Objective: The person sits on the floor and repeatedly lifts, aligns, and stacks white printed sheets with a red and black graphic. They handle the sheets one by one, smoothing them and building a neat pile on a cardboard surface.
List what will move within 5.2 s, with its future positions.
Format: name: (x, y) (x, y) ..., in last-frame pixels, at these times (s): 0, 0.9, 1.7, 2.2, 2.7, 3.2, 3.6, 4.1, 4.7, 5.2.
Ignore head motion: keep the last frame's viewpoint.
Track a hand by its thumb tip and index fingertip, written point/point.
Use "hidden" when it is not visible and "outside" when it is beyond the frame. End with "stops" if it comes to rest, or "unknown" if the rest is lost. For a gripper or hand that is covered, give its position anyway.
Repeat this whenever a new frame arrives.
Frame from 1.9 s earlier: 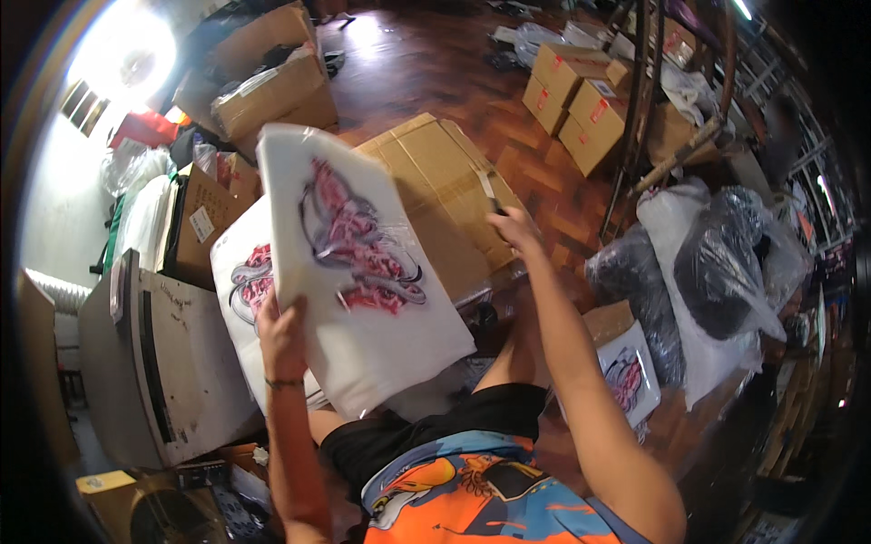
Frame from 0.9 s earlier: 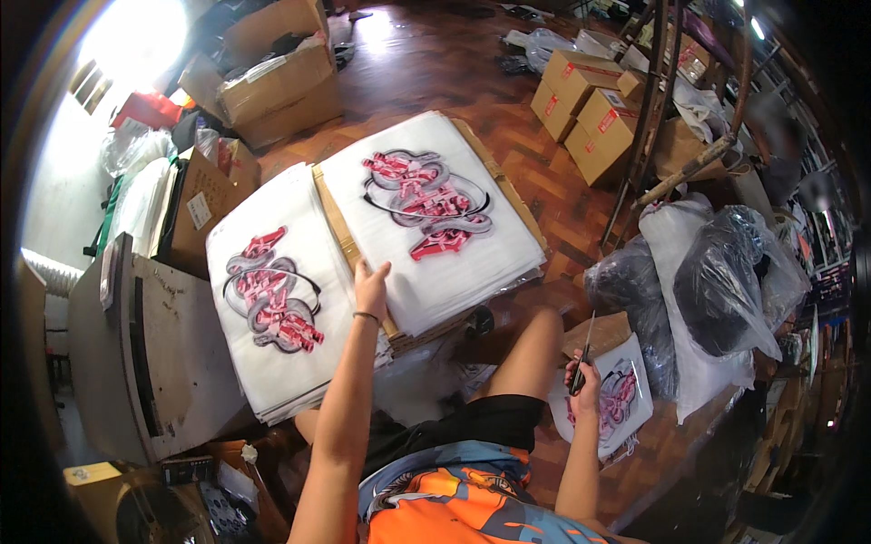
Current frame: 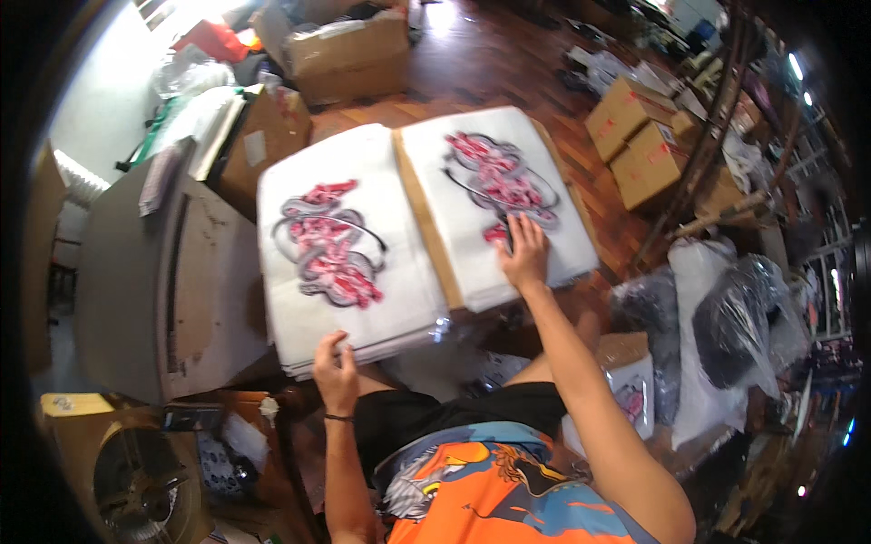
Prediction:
left hand: (347, 349)/(344, 337) (197, 158)/(154, 155) (193, 144)/(174, 145) (198, 151)/(161, 163) (199, 139)/(162, 154) (188, 147)/(156, 163) (183, 147)/(164, 170) (176, 155)/(160, 174) (175, 153)/(165, 156) (164, 156)/(171, 144)

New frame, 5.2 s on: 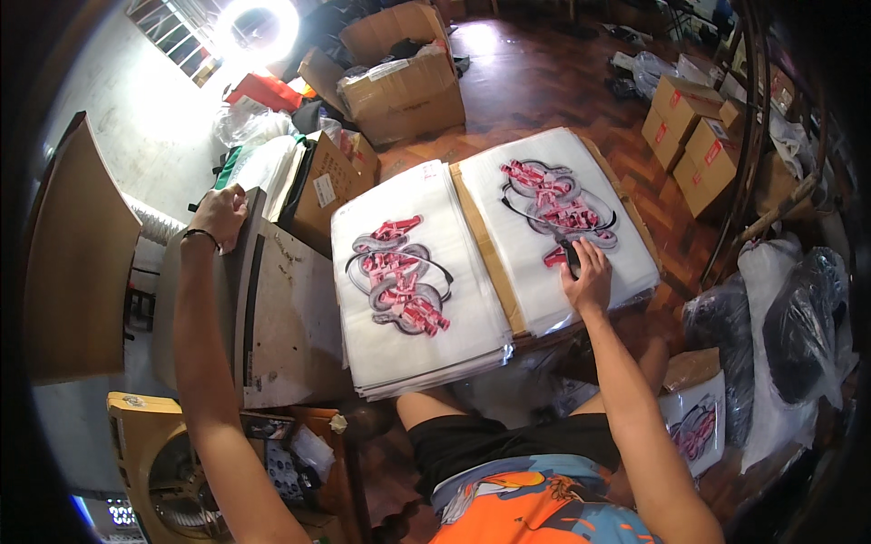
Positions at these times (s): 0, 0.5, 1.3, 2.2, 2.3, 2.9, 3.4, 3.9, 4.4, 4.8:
small stack of pale pink labels: (235, 226) (233, 227) (230, 230) (227, 227) (224, 230) (233, 202) (245, 173) (454, 307) (452, 317) (446, 315)
left hand: (238, 203)/(243, 192) (244, 206)/(242, 200) (239, 205)/(241, 198) (238, 209)/(240, 204) (236, 209)/(239, 204) (233, 210)/(240, 181) (239, 185)/(235, 174) (447, 313)/(455, 301) (448, 324)/(448, 304) (440, 323)/(438, 306)

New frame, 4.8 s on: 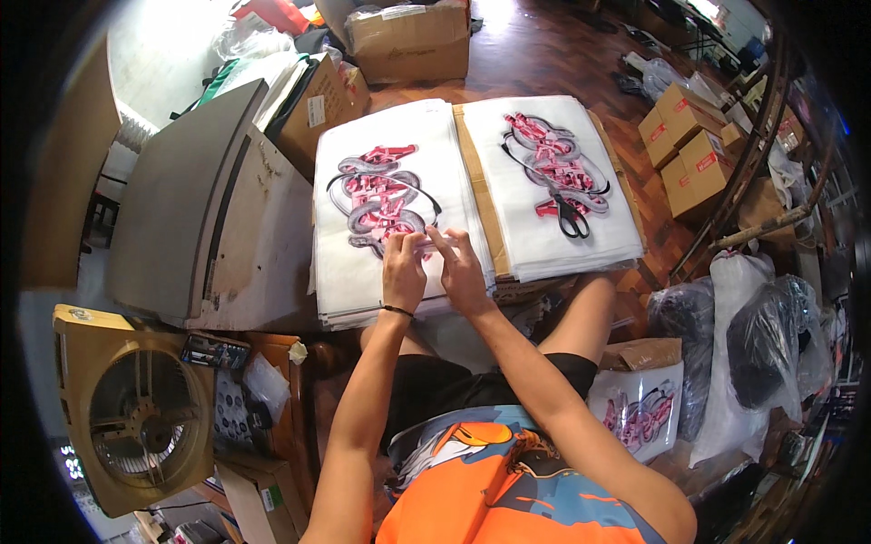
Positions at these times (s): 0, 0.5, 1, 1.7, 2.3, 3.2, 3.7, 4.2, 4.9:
left hand: (419, 255)/(420, 236) (429, 257)/(425, 231) (430, 250)/(431, 227) (430, 247)/(427, 221) (429, 246)/(429, 222) (432, 246)/(431, 219) (431, 247)/(429, 224) stops
right hand: (443, 256)/(431, 232) (442, 251)/(436, 227) (444, 243)/(444, 218) (450, 242)/(449, 214) (445, 246)/(442, 213) (448, 249)/(449, 213) (452, 246)/(448, 223) (453, 243)/(445, 217) (442, 247)/(439, 219)

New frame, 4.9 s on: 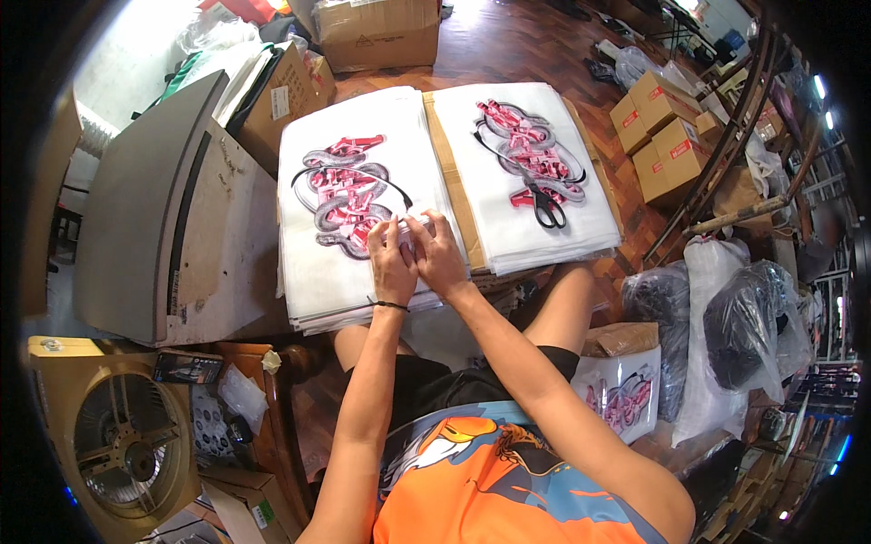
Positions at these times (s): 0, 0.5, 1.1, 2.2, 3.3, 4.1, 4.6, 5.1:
right hand: (415, 242)/(411, 214) (415, 243)/(411, 215) (416, 244)/(406, 215) (422, 245)/(433, 200) (426, 251)/(411, 217) (423, 239)/(416, 208) (426, 235)/(419, 205) (420, 236)/(411, 209)

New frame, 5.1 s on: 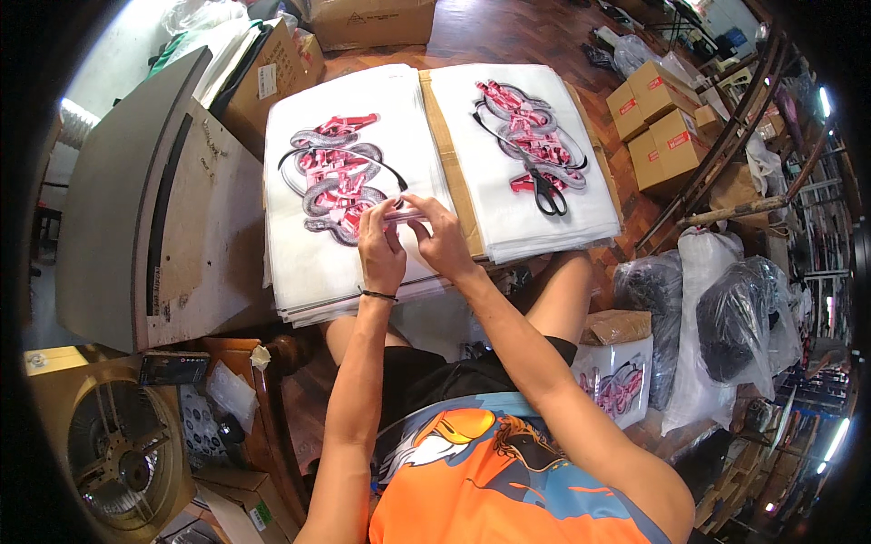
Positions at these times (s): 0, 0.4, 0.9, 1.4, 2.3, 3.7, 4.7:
small stack of pale pink labels: (404, 215) (407, 221) (409, 225) (404, 224) (399, 281) (427, 327) (429, 329)
left hand: (390, 224)/(391, 198) (392, 234)/(384, 203) (386, 229)/(385, 218) (387, 239)/(379, 207) (356, 262)/(388, 254) (383, 284)/(434, 274) (384, 291)/(433, 274)
right hand: (415, 221)/(407, 193) (415, 230)/(412, 194) (424, 218)/(424, 199) (429, 215)/(418, 209) (409, 304)/(418, 269) (447, 345)/(400, 288) (444, 350)/(403, 283)

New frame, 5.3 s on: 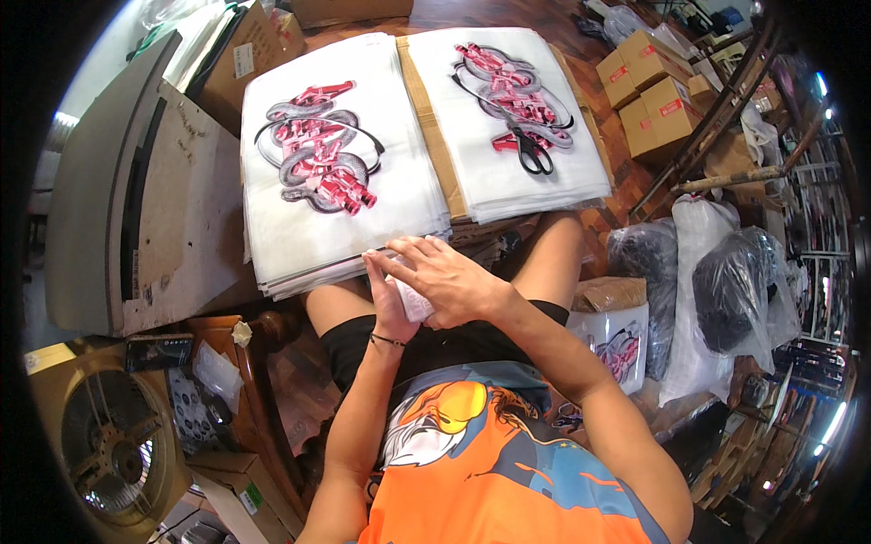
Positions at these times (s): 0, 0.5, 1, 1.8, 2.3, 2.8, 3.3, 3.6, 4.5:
small stack of pale pink labels: (412, 296) (415, 292) (415, 294) (416, 293) (402, 279) (405, 279) (391, 282) (406, 286) (425, 293)
left hand: (365, 256)/(415, 240) (376, 255)/(415, 241) (375, 257)/(413, 242) (378, 256)/(417, 244) (361, 252)/(407, 234) (370, 248)/(390, 238) (356, 247)/(370, 241) (380, 251)/(395, 252) (389, 252)/(417, 252)
right hand: (433, 307)/(379, 250) (436, 304)/(380, 250) (436, 308)/(376, 256) (438, 304)/(380, 249) (424, 283)/(417, 216) (415, 310)/(451, 258) (405, 321)/(429, 293) (439, 314)/(446, 298) (448, 318)/(451, 302)

